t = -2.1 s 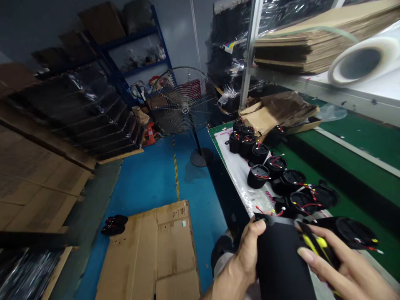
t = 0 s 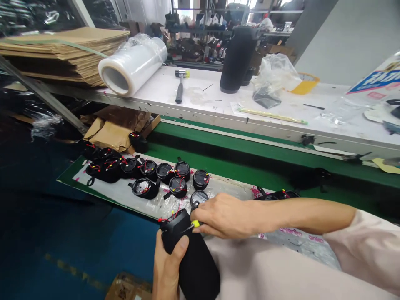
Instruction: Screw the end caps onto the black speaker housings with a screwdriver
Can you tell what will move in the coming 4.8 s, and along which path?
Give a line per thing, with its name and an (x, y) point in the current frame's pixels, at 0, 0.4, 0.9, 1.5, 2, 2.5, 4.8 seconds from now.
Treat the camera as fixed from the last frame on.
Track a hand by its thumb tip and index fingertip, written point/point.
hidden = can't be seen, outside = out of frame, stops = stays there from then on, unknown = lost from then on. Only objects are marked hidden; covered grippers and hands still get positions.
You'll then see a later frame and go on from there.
black speaker housing: (193, 257) (197, 251) (199, 249) (201, 251) (202, 253) (201, 252) hidden
left hand: (182, 228)/(170, 217) (187, 223)/(173, 214) (189, 220)/(169, 212) unknown
right hand: (195, 232)/(199, 223) (197, 223)/(202, 215) (198, 220)/(202, 214) (207, 214)/(202, 214) (201, 216)/(200, 216) (193, 226)/(200, 217) (197, 224)/(202, 215)

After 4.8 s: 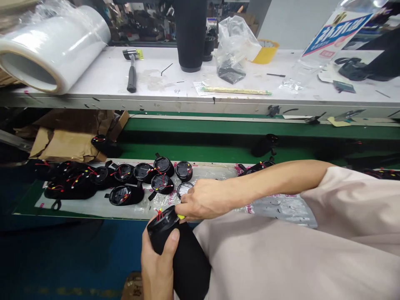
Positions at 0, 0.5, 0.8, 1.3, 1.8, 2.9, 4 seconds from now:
yellow and black screwdriver: (181, 217) (181, 218) (211, 190) (219, 165) (187, 170) (194, 205) (194, 204)
black speaker housing: hidden (182, 243) (203, 211) (225, 176) (220, 177) stops
black speaker housing: (185, 190) (185, 190) (185, 190) (185, 190) (185, 190) (191, 236) hidden
right hand: (182, 224)/(187, 212) (181, 224)/(182, 214) (201, 197)/(202, 189) (212, 167)/(213, 166) (182, 179)/(181, 164) (194, 212)/(200, 204) (190, 221)/(193, 207)

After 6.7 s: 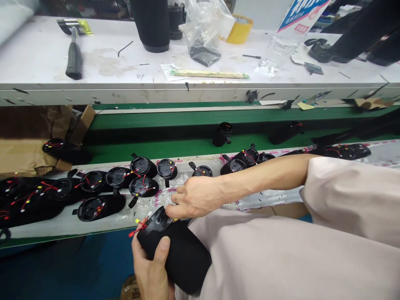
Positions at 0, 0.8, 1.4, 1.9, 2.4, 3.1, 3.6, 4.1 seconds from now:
yellow and black screwdriver: hidden hidden (172, 221) (174, 235) (166, 233) (170, 222) (173, 216) (180, 211)
black speaker housing: (176, 250) (176, 250) (152, 268) (160, 269) (166, 269) (171, 264) (165, 263) hidden
left hand: (165, 230)/(143, 221) (170, 228)/(141, 227) (117, 267)/(141, 222) unknown
right hand: (175, 215)/(174, 210) (181, 209)/(178, 214) (165, 256)/(169, 222) (172, 245)/(170, 231) (166, 233)/(171, 222) (173, 211)/(173, 217) (172, 203)/(176, 204) (177, 206)/(178, 202)

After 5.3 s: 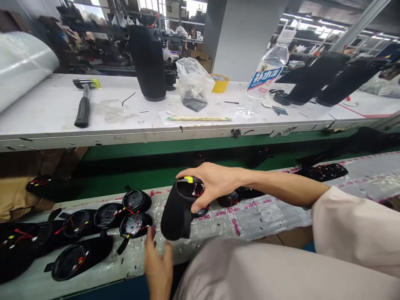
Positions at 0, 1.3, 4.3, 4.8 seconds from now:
yellow and black screwdriver: (188, 179) (167, 261) (179, 229) (179, 248)
black speaker housing: (179, 208) outside hidden (178, 298)
left hand: (166, 234)/(153, 222) (128, 297)/(140, 270) unknown
right hand: (193, 212)/(175, 179) (166, 275)/(173, 259) (173, 254)/(174, 238) (176, 261)/(184, 242)

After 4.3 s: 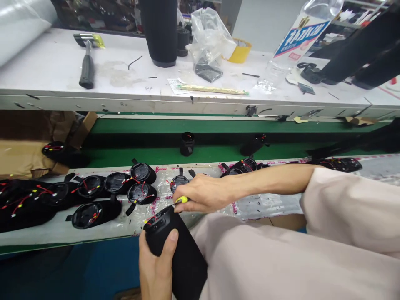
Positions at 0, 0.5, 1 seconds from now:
yellow and black screwdriver: (182, 200) (181, 216) (183, 217)
right hand: (175, 219)/(177, 207) (178, 225)/(186, 211) (180, 226)/(187, 214)

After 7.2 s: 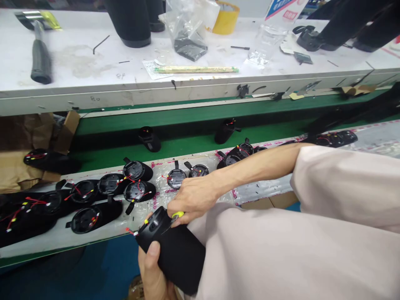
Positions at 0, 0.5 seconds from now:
yellow and black screwdriver: (178, 215) (170, 222)
left hand: (154, 236)/(149, 219) (151, 238)/(143, 227)

